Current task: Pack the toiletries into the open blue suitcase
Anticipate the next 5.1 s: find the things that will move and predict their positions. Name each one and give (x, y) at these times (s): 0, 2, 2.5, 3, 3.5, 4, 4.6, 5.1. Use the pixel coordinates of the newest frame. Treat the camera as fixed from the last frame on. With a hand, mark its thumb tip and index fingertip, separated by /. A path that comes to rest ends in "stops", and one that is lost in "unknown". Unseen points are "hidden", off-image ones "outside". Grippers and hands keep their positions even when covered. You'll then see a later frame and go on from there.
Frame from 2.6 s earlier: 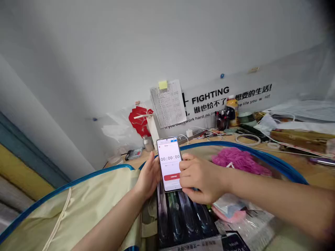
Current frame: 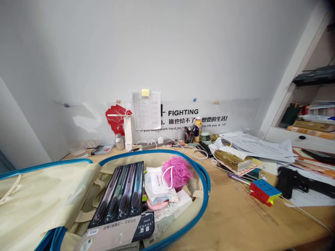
open blue suitcase: (89, 199) (89, 199) (96, 198) (102, 193) (126, 187) stops
toothbrush multipack: (119, 202) (119, 202) (119, 202) (119, 202) (119, 202) (119, 202) (130, 185) hidden

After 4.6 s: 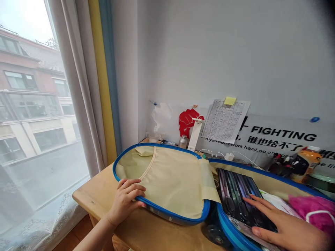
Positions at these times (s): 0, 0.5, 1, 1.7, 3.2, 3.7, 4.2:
toothbrush multipack: (243, 201) hidden hidden (163, 188) (160, 182) stops
white wipes packet: (277, 203) (277, 203) (277, 203) (277, 203) (307, 216) (289, 193) (269, 167)
left hand: (145, 205)/(143, 196) (165, 217)/(163, 204) (156, 203)/(159, 192) (155, 203)/(160, 188) (153, 201)/(157, 190) (154, 200)/(158, 189) (149, 200)/(152, 184)

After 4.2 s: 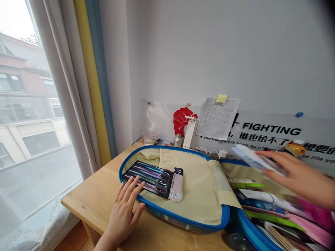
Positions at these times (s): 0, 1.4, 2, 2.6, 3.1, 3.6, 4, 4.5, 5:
white wipes packet: (256, 160) (161, 160) stops
pink bath pouf: (317, 211) (317, 211) (219, 168) (190, 155) (135, 156) (139, 159) stops
small beige tube: (241, 181) (241, 181) (241, 181) (241, 181) (241, 181) (241, 181) (241, 181) (234, 180) (213, 175)
right hand: (248, 166)/(242, 153) (222, 167)/(215, 164) unknown

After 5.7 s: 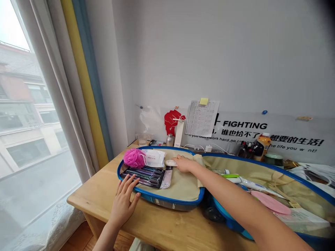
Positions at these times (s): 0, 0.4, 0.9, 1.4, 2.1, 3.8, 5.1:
small white tube: (233, 179) (233, 179) (233, 179) (230, 180) (229, 160) (173, 162) (173, 162)
right hand: (173, 167)/(173, 162) (208, 159)/(208, 158) (228, 179)/(227, 176) (231, 182)/(232, 182) (232, 159)/(227, 161) (221, 168)/(224, 169) unknown

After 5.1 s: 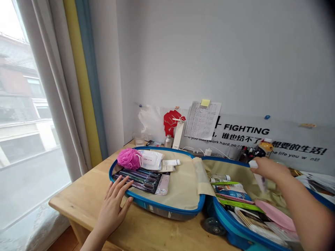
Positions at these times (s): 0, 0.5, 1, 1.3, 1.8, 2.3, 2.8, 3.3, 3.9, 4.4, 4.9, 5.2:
toothpaste tube: hidden (179, 156) (153, 189) (155, 191) stops
small clear bottle with white cap: (222, 178) (222, 178) (222, 178) (222, 178) (222, 178) (220, 176) (189, 167) (169, 177) stops
larger clear bottle with white cap: hidden hidden hidden hidden hidden hidden hidden hidden hidden (215, 171) (217, 142) (177, 169)

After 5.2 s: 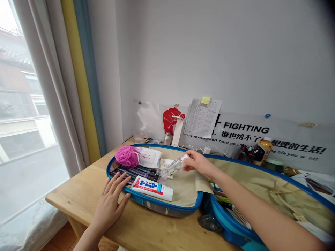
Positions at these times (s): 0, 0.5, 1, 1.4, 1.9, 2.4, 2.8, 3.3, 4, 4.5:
larger clear bottle with white cap: (175, 166) (172, 179) stops
green stick sachet: (225, 182) (225, 182) (225, 182) (231, 183) (223, 152) (172, 166) (173, 159) (179, 158) (181, 160) (181, 160)
right hand: (181, 158)/(184, 156) (186, 186)/(184, 177) (200, 159)/(200, 160) (213, 176)/(215, 177) (222, 155)/(224, 154) (177, 167)/(173, 163) (176, 157)/(178, 155) (179, 156)/(180, 153) (219, 191)/(216, 190) (223, 160)/(228, 162)

